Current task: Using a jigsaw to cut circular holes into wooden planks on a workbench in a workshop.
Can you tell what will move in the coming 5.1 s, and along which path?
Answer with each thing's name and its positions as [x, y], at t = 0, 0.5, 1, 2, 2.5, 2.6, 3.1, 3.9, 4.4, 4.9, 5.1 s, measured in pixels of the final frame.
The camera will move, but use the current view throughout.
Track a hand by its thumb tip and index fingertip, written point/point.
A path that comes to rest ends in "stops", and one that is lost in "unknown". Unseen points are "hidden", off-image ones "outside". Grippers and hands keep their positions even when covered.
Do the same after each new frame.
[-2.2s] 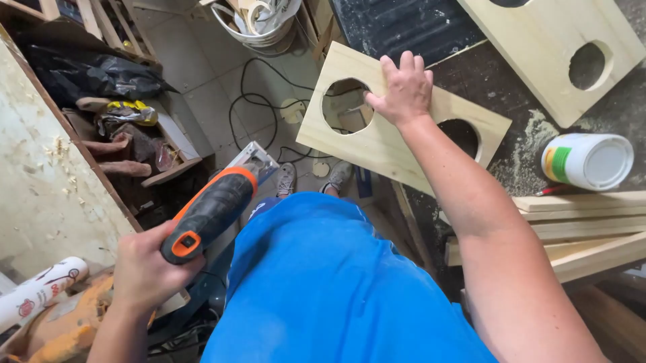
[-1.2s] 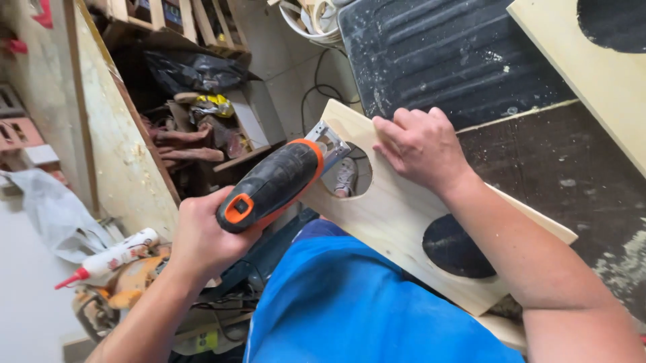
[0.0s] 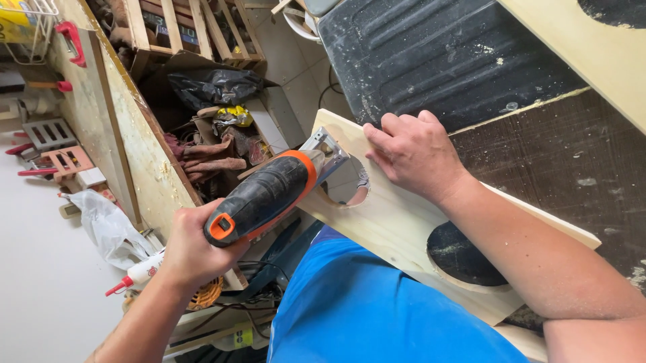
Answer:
left hand: [240, 236]/[236, 232] [240, 233]/[235, 230] [237, 234]/[230, 229] [243, 226]/[233, 222] [240, 229]/[234, 228] [242, 235]/[234, 232] [239, 249]/[233, 249] [237, 238]/[231, 234] [235, 236]/[228, 232] [235, 229]/[228, 227] [237, 226]/[228, 227]

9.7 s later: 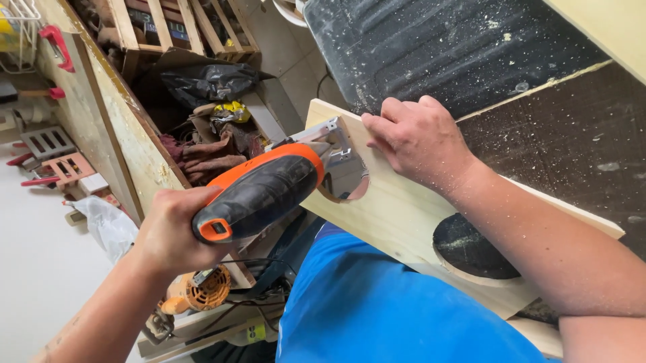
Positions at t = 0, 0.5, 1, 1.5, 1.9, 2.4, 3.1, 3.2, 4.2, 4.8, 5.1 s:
orange and black jigsaw: [268, 187] [271, 186] [254, 219] [224, 256] [235, 234] [254, 190] [259, 180] [258, 180] [257, 166] [258, 164] [254, 168]
wooden plank with two round holes: [411, 211] [413, 212] [408, 210] [406, 207] [386, 195] stops
left hand: [231, 228]/[219, 231] [232, 227]/[223, 226] [211, 272]/[207, 270] [207, 307]/[188, 318] [223, 286]/[210, 290] [250, 235]/[240, 235] [244, 225]/[237, 223] [243, 225]/[235, 221] [239, 213]/[233, 198] [236, 211]/[230, 194] [230, 216]/[226, 206]
right hand: [365, 138]/[364, 119] [364, 138]/[362, 120] [368, 141]/[376, 126] [382, 152]/[413, 131] [379, 125]/[411, 106] [369, 125]/[392, 100] [369, 124]/[388, 111] stops

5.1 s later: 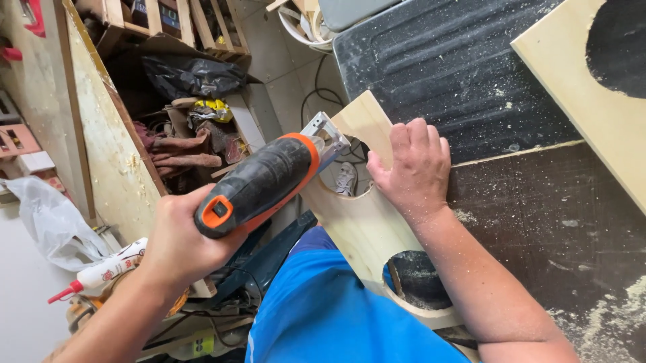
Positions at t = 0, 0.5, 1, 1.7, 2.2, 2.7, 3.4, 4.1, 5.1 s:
orange and black jigsaw: [268, 182] [273, 173] [275, 170] [275, 173] [273, 168] [277, 168] [278, 169] [278, 166] [286, 168]
left hand: [237, 226]/[234, 216] [239, 216]/[232, 207] [239, 217]/[230, 208] [238, 218]/[229, 210] [238, 212]/[225, 205] [237, 211]/[228, 203] [247, 213]/[235, 203] [242, 207]/[233, 198] [253, 206]/[239, 200]
right hand: [373, 154]/[397, 146] [374, 156]/[396, 145] [374, 155]/[395, 144] [372, 153]/[396, 144] [373, 154]/[394, 143] [374, 153]/[394, 143] [371, 153]/[395, 143] [373, 154]/[394, 141] [379, 166]/[392, 142]

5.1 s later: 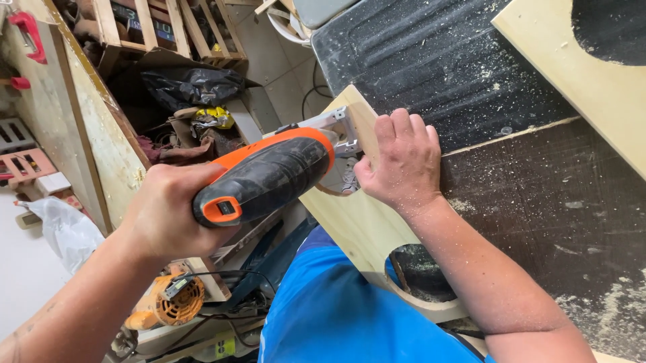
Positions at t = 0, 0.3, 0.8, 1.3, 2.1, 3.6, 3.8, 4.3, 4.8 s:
orange and black jigsaw: [271, 171] [271, 169] [269, 177] [262, 185] [212, 253] [226, 256] [242, 242] [257, 244] [259, 248]
wooden plank with two round holes: [386, 216] [386, 215] [385, 218] [384, 218] [374, 207] [394, 216] [390, 210] [399, 216] [401, 216]
left hand: [241, 212]/[225, 207] [236, 213]/[221, 206] [240, 221]/[225, 215] [238, 235]/[223, 230] [202, 306]/[191, 305] [197, 294]/[193, 294] [210, 280]/[216, 276] [201, 288]/[214, 279] [209, 291]/[218, 286]
right hand: [371, 160]/[381, 134] [373, 161]/[381, 135] [372, 160]/[378, 138] [371, 156]/[380, 136] [372, 133]/[396, 122] [340, 154]/[332, 117] [348, 168]/[361, 119] [351, 166]/[361, 130] [351, 165]/[364, 132]

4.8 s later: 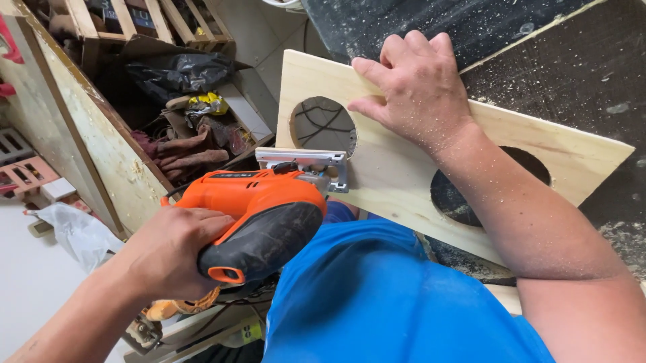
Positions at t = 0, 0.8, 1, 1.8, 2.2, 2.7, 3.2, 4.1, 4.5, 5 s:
orange and black jigsaw: [260, 212] [258, 213] [259, 214] [263, 216] [264, 215] [271, 217] [273, 220] [281, 222] stops
left hand: [210, 262]/[220, 256] [211, 261]/[216, 258] [210, 261]/[225, 256] [223, 266]/[221, 262] [216, 264]/[239, 254] [226, 269]/[226, 266] [233, 273]/[233, 271] [245, 275]/[235, 277] [240, 280]/[234, 279] [249, 275]/[239, 277]
right hand: [351, 110]/[361, 66] [351, 112]/[366, 71] [351, 112]/[363, 70] [349, 113]/[367, 74] [350, 111]/[367, 72] [349, 112]/[369, 74] stops

